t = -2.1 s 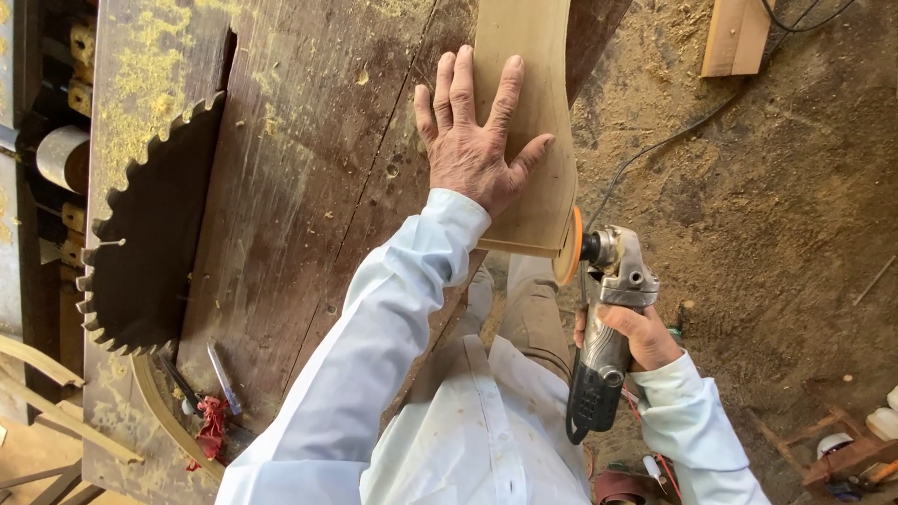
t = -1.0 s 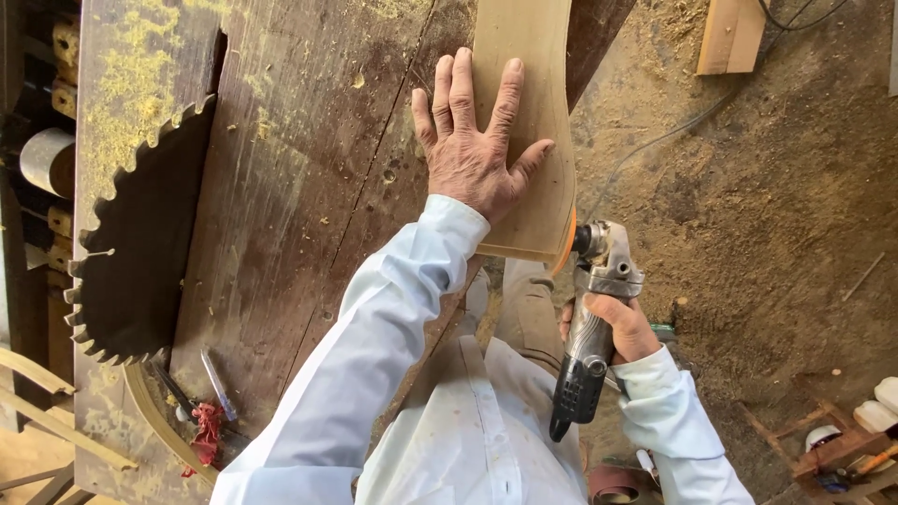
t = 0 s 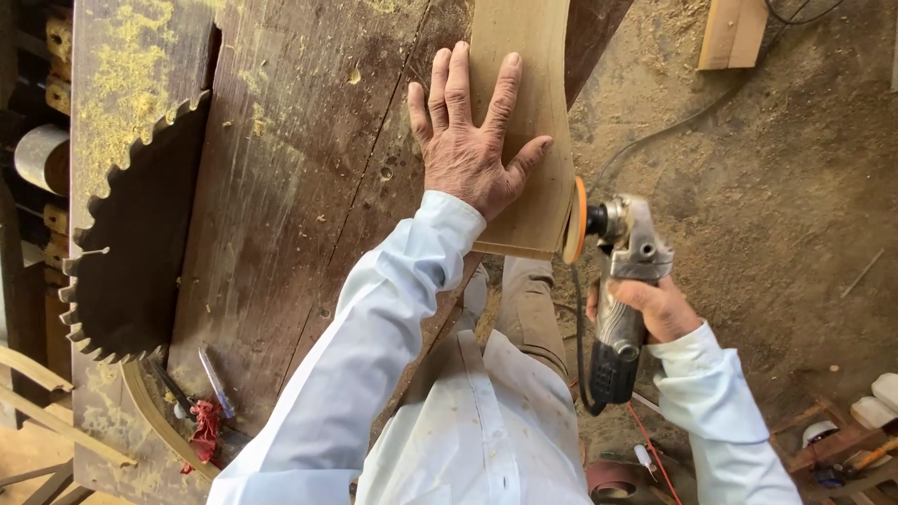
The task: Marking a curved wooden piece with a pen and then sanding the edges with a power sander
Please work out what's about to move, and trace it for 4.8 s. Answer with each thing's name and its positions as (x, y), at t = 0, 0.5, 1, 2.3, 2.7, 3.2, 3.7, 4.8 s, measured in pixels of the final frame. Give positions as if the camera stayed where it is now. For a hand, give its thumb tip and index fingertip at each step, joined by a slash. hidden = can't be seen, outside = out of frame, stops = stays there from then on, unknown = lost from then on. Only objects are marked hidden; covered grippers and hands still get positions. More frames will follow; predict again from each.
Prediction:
angle grinder with orange sanding disc: (624, 288) (590, 329) (589, 318) (616, 282) (609, 297) (589, 326) (588, 316) (630, 262)
curved wooden board: (523, 104) (525, 109) (523, 111) (521, 86) (519, 90) (524, 97) (518, 93) (521, 84)
right hand: (610, 293)/(601, 265) (581, 330)/(567, 309) (577, 320)/(567, 291) (596, 283)/(583, 273) (593, 300)/(580, 289) (577, 323)/(572, 314) (574, 313)/(569, 305) (611, 266)/(595, 243)

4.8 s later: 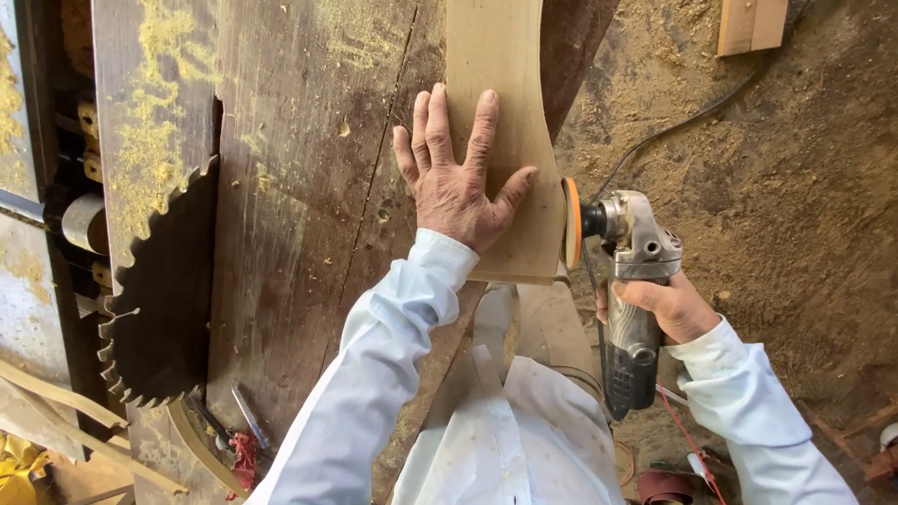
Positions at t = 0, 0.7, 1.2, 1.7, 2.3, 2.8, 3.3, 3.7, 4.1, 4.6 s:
angle grinder with orange sanding disc: (636, 285) (646, 275) (625, 301) (606, 333) (598, 339) (602, 329) (625, 297) (645, 271) (655, 253) (638, 285)
curved wooden board: (502, 121) (502, 122) (502, 122) (506, 130) (509, 145) (510, 143) (506, 132) stops
right hand: (615, 291)/(599, 266) (624, 284)/(611, 222) (609, 311)/(595, 276) (592, 337)/(583, 326) (586, 341)/(578, 327) (588, 331)/(581, 313) (610, 306)/(593, 287) (624, 284)/(609, 232) (632, 266)/(620, 176) (620, 299)/(607, 251)

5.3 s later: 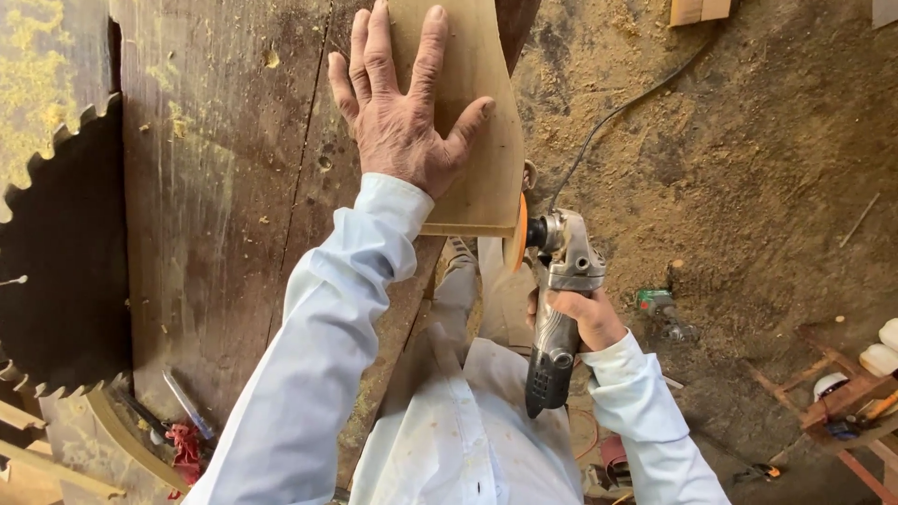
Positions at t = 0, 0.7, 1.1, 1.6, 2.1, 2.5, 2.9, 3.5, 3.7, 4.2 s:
angle grinder with orange sanding disc: (561, 297) (588, 231) (641, 279) (582, 312) (580, 271) (583, 287) (607, 298) (626, 302) (631, 298) (616, 290)
curved wooden board: (456, 67) (455, 51) (446, 92) (444, 142) (443, 138) (442, 139) (437, 113) (459, 118) (454, 130) (459, 152)
left hand: (490, 98)/(439, 17) (490, 100)/(438, 14) (481, 204)/(435, 129) (464, 239)/(434, 182) (465, 236)/(437, 179) (464, 236)/(436, 178) (471, 210)/(434, 177) (490, 172)/(439, 125) (500, 115)/(442, 74) (476, 77)/(438, 99)
right hand: (549, 300)/(539, 289) (571, 238)/(560, 220) (626, 281)/(611, 265) (562, 321)/(557, 324) (558, 293)/(553, 269) (564, 304)/(540, 267) (580, 321)/(576, 304) (610, 307)/(600, 287) (618, 302)/(609, 283) (601, 297)/(589, 258)

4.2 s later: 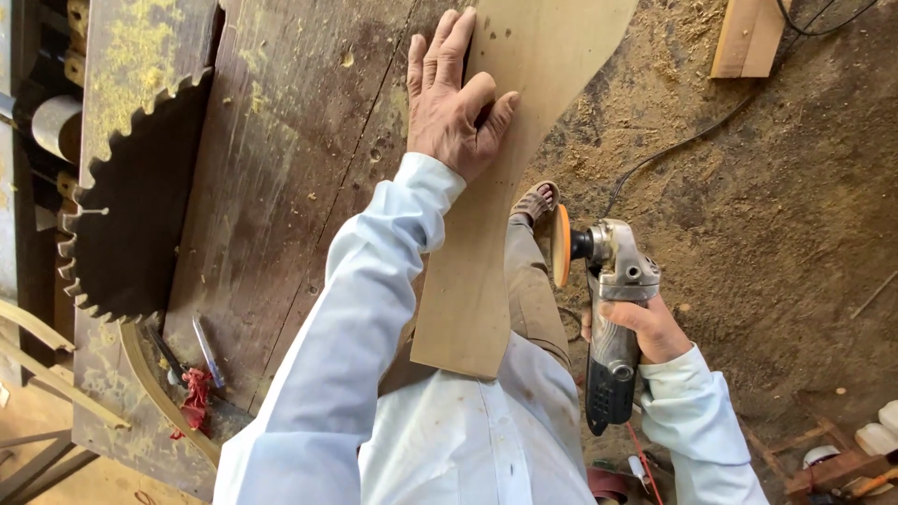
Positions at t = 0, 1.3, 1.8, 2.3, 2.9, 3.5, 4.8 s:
angle grinder with orange sanding disc: (616, 309) (576, 299) (578, 308) (581, 317) (586, 333) (585, 345) (581, 301)
curved wooden board: (494, 163) (484, 179) stops
left hand: (520, 100)/(483, 115) (514, 84)/(505, 35) (513, 82)/(504, 34) (513, 83)/(502, 33) (509, 84)/(499, 39) (511, 83)/(497, 51) (508, 83)/(496, 34)
right hand: (602, 313)/(596, 277) (560, 304)/(555, 287) (560, 314)/(555, 282) (563, 325)/(557, 273) (570, 327)/(561, 270) (566, 350)/(556, 279) (569, 312)/(562, 254)

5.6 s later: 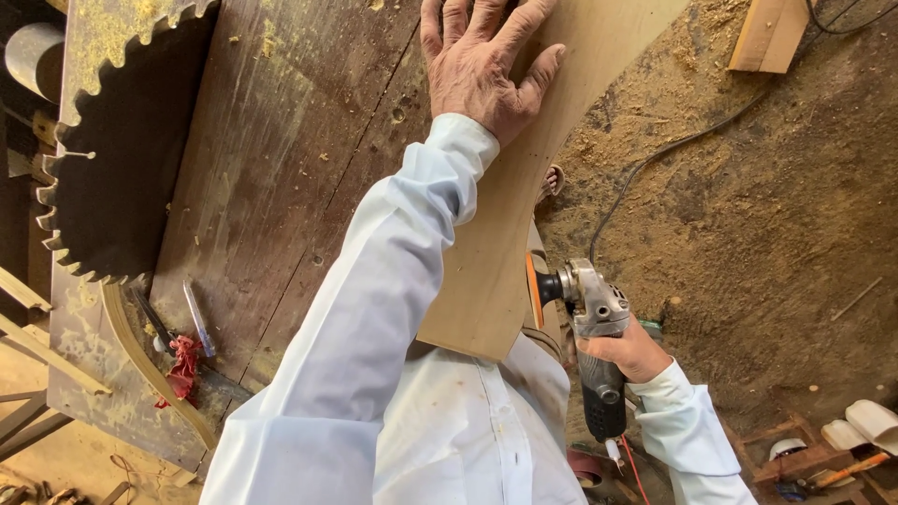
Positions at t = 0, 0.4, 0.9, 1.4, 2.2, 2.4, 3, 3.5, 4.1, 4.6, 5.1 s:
angle grinder with orange sanding disc: (598, 335) (591, 341) (591, 355) (589, 351) (615, 231) (611, 237) (599, 278) (596, 258) (604, 248) (593, 289) (591, 316)
right hand: (579, 342)/(576, 273) (572, 344)/(574, 277) (571, 362)/(572, 297) (569, 357)/(570, 294) (604, 230)/(602, 215) (595, 234)/(587, 217) (584, 284)/(603, 198) (582, 260)/(605, 184) (592, 255)/(615, 190) (579, 295)/(591, 210) (573, 321)/(571, 248)

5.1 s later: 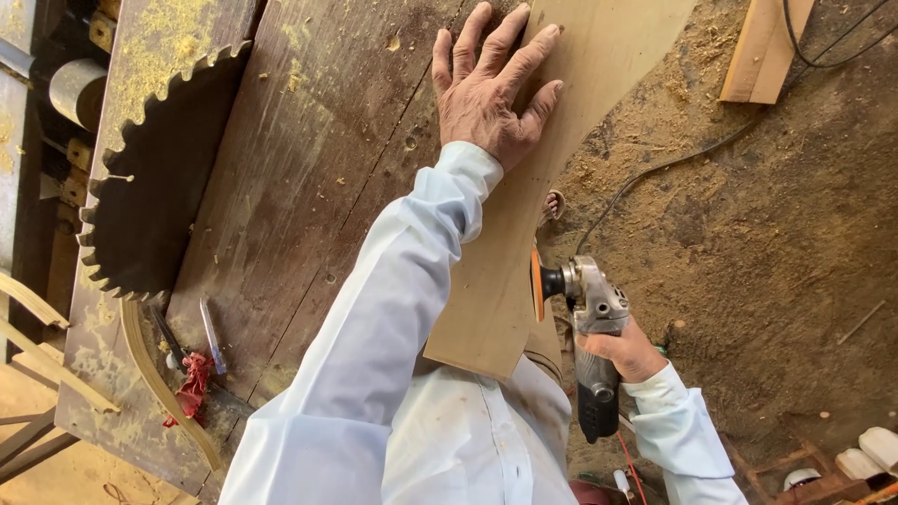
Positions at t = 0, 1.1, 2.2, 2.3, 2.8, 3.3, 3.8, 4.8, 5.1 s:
angle grinder with orange sanding disc: (595, 334) (597, 311) (589, 341) (588, 354) (608, 316) (627, 215) (595, 270) (591, 301) (607, 263)
curved wooden board: (522, 175) (519, 173) (524, 170) (524, 171) (528, 165) (535, 161) (532, 166) stops
left hand: (557, 84)/(555, 32) (556, 83)/(552, 32) (560, 81)/(539, 54) (558, 82)/(536, 60) (554, 86)/(550, 33) stops
right hand: (578, 338)/(574, 268) (580, 319)/(589, 253) (574, 348)/(567, 294) (573, 361)/(561, 317) (591, 318)/(592, 294) (621, 208)/(637, 181) (582, 279)/(585, 247) (575, 310)/(572, 267) (591, 263)/(609, 203)

